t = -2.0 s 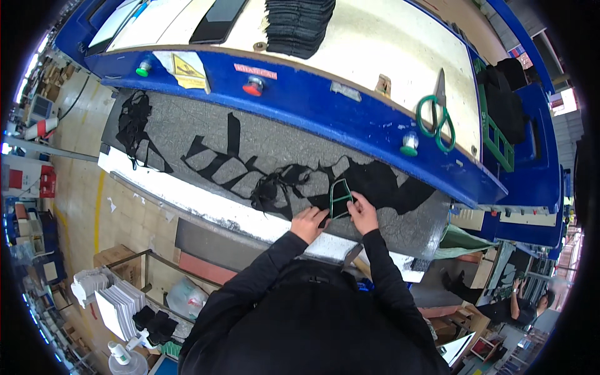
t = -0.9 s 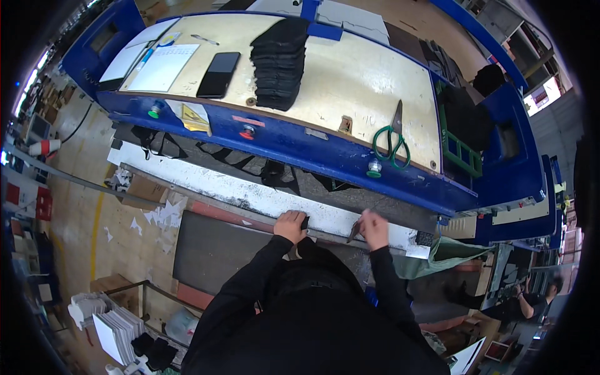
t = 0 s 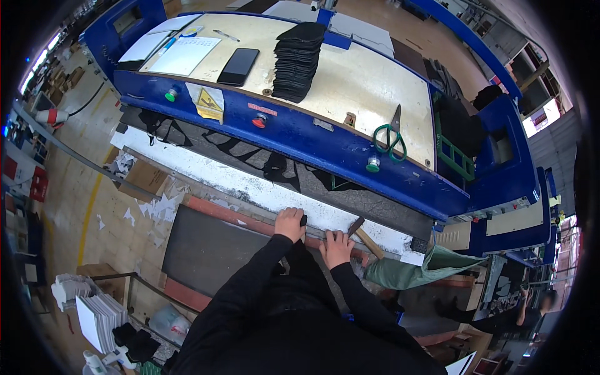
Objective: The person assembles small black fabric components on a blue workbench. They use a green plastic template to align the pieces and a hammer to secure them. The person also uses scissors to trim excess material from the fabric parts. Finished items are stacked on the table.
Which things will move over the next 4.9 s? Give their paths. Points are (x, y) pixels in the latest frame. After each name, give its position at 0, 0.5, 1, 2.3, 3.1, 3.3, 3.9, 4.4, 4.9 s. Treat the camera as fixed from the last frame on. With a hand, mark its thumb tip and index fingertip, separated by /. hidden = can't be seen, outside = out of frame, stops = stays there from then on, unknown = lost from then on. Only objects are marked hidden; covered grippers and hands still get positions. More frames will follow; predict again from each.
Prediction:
green metal cutting die: (338, 182) (327, 197) (367, 224) (350, 206) (347, 212) (347, 209) (349, 227) (352, 234) (349, 236)
small bunch of black cut fabric pieces: (303, 220) (296, 223) (322, 201) (306, 230) (302, 243) (304, 232) (303, 243) (315, 219) (320, 220)
grey sliding cutting board with white edge: (267, 175) (272, 198) stops
left hand: (303, 228)/(302, 216) (301, 227)/(300, 217) (326, 204)/(326, 191) (302, 203)/(326, 219) (312, 239)/(313, 226) (314, 229)/(314, 220) (315, 236)/(321, 233) (318, 224)/(319, 213) (317, 225)/(325, 214)
right hand: (321, 244)/(328, 232) (318, 208)/(327, 199) (359, 225)/(368, 224) (318, 232)/(324, 239) (355, 210)/(348, 200) (348, 208)/(342, 204) (352, 216)/(350, 214) (344, 246)/(347, 241) (344, 248)/(348, 249)

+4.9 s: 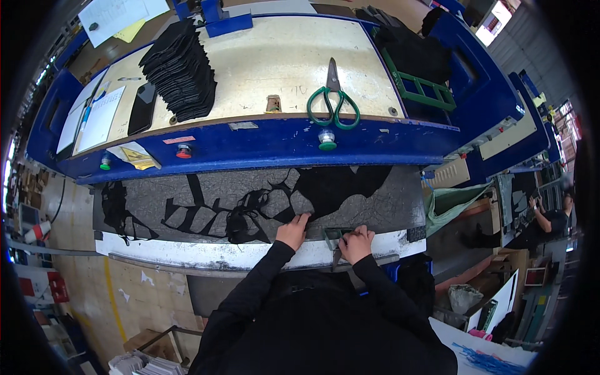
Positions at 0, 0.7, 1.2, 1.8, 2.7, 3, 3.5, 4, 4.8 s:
green metal cutting die: (338, 237) (316, 198) (319, 200) (312, 194) (371, 219) stops
small bunch of black cut fabric pieces: (306, 224) (303, 218) (315, 225) (314, 224) (299, 236) (283, 238) (286, 234) (280, 239) (269, 226)
grey sliding cutting board with white edge: (258, 220) (258, 220) (258, 220) (258, 220) (250, 220) (246, 204) (241, 200) (256, 198) (248, 225)
left hand: (305, 230)/(308, 216) (306, 220)/(303, 209) (318, 224)/(314, 218) (317, 223)/(313, 216) (304, 235)/(304, 223) (288, 242)/(284, 229) (289, 239)/(286, 225) (285, 240)/(280, 231) (277, 222)/(278, 218)
right hand: (341, 242)/(346, 240) (330, 194)/(328, 185) (330, 201)/(329, 196) (324, 191)/(322, 187) (339, 179)/(336, 184) (335, 159)/(333, 173) (307, 248)/(306, 239) (306, 252)/(305, 241) (303, 211)/(310, 209)

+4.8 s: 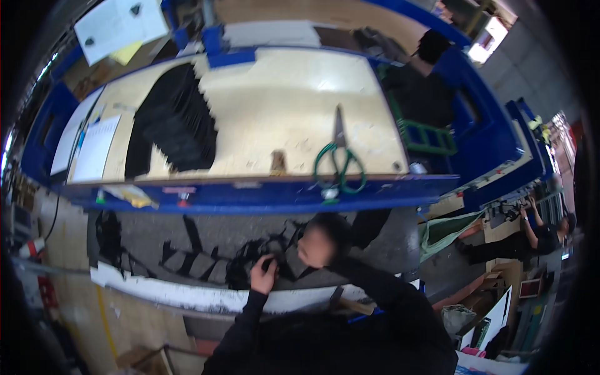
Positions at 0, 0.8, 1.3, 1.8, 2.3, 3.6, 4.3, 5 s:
green metal cutting die: (367, 261) (367, 261) (367, 261) (367, 261) (368, 256) (331, 252) (333, 242) (334, 234)
small bunch of black cut fabric pieces: (267, 265) (307, 245) (280, 281) (296, 298) (296, 308) (317, 268) (320, 262) (313, 271)
left hand: (275, 262)/(276, 258) (311, 247)/(309, 237) (268, 263)/(292, 260) (281, 272)/(313, 283) (304, 309)/(304, 295) (323, 274)/(318, 254) (324, 264)/(318, 250) (321, 275)/(317, 258)
right hand: (300, 252)/(307, 250) (324, 260)/(333, 243) (315, 301)/(306, 296) (296, 290)/(301, 285) (363, 262)/(380, 246) (348, 248)/(348, 240) (349, 242)/(349, 232) (358, 234)/(359, 230)

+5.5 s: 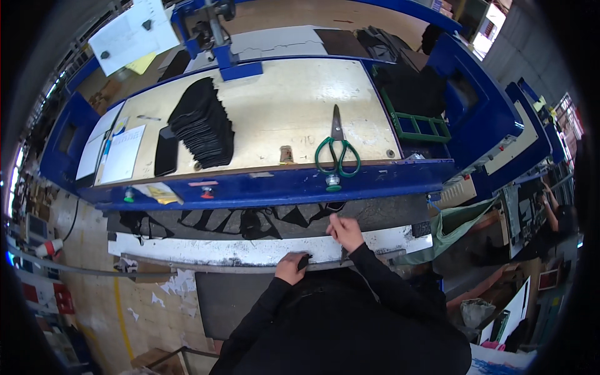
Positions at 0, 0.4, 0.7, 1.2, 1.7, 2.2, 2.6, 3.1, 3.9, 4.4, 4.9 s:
green metal cutting die: (334, 206) (334, 206) (334, 206) (334, 206) (333, 224) (375, 232) (379, 236) stops
small bunch of black cut fabric pieces: (303, 262) (306, 268) (304, 263) (292, 269) (299, 232) (335, 225) (338, 220) (311, 252) (375, 245) (366, 255) (348, 254)
grey sliding cutting board with white edge: (267, 230) (267, 230) (270, 224) (275, 234) (285, 231) stops
left hand: (306, 267)/(306, 254) (307, 274)/(304, 260) (305, 266)/(300, 257) (296, 271)/(292, 265) (306, 228)/(303, 227) (333, 231)/(337, 218) (340, 229)/(337, 215) (317, 242)/(320, 243) (374, 225)/(391, 233) (366, 238)/(376, 244) (350, 239)/(360, 242)
right hand: (331, 217)/(329, 233) (312, 279)/(316, 266) (310, 281)/(313, 264) (311, 285)/(313, 276) (327, 223)/(338, 225) (371, 231)/(377, 236) (346, 238)/(357, 228) (378, 258)/(380, 258) (419, 264)/(422, 249) (417, 244)/(419, 243) (410, 231)/(415, 218)

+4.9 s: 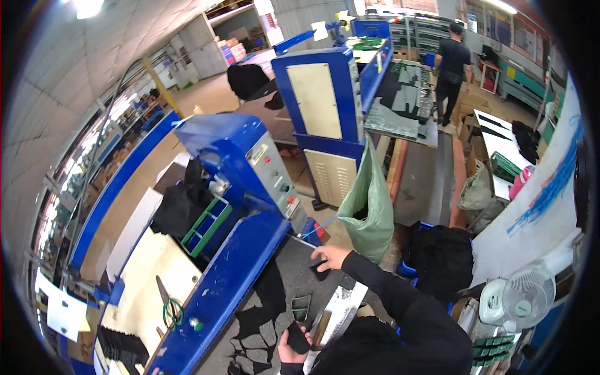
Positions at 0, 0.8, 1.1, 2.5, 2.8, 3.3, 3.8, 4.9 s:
green metal cutting die: (301, 307) (301, 307) (301, 307) (301, 307) (306, 307) (258, 320) stops
small bunch of black cut fabric pieces: (298, 338) (290, 325) (290, 334) (286, 330) (281, 340) (262, 350) (252, 325) (259, 333)
left hand: (285, 329)/(297, 322) (268, 329)/(277, 309) (278, 333)/(277, 319) (292, 327)/(282, 322) (288, 343)/(274, 334) (266, 349)/(251, 345) (258, 326)/(246, 320) (261, 330)/(256, 327)
right hand: (324, 270)/(317, 258) (299, 317)/(293, 312) (303, 336)/(297, 333) (310, 318)/(308, 315) (311, 296)/(302, 296) (262, 306)/(257, 306) (277, 313)/(268, 302) (274, 305)/(273, 296)

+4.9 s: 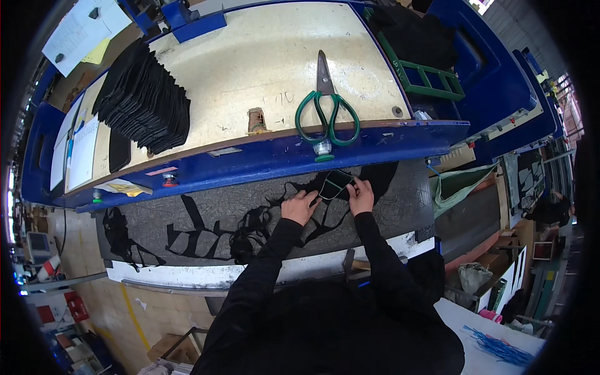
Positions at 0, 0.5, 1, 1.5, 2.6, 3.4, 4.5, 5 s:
small bunch of black cut fabric pieces: (312, 200) (310, 198) (310, 197) (281, 266) (287, 271) (324, 219) (162, 235) (268, 243)
grey sliding cutting board with white edge: (267, 236) (267, 236) (267, 236) (267, 229) (258, 236) (252, 230) (252, 230) (255, 212)
left hand: (319, 199)/(315, 191) (315, 199)/(315, 188) (315, 197)/(314, 187) (291, 264)/(287, 255) (294, 272)/(289, 260) (326, 221)/(320, 216) (154, 232)/(142, 216) (274, 247)/(272, 235)
right hand: (349, 185)/(354, 177) (348, 184)/(353, 178) (347, 182)/(352, 174) (315, 160)/(313, 171) (332, 229)/(335, 237) (331, 194)/(330, 194) (355, 153)/(349, 154) (345, 166)/(345, 164)

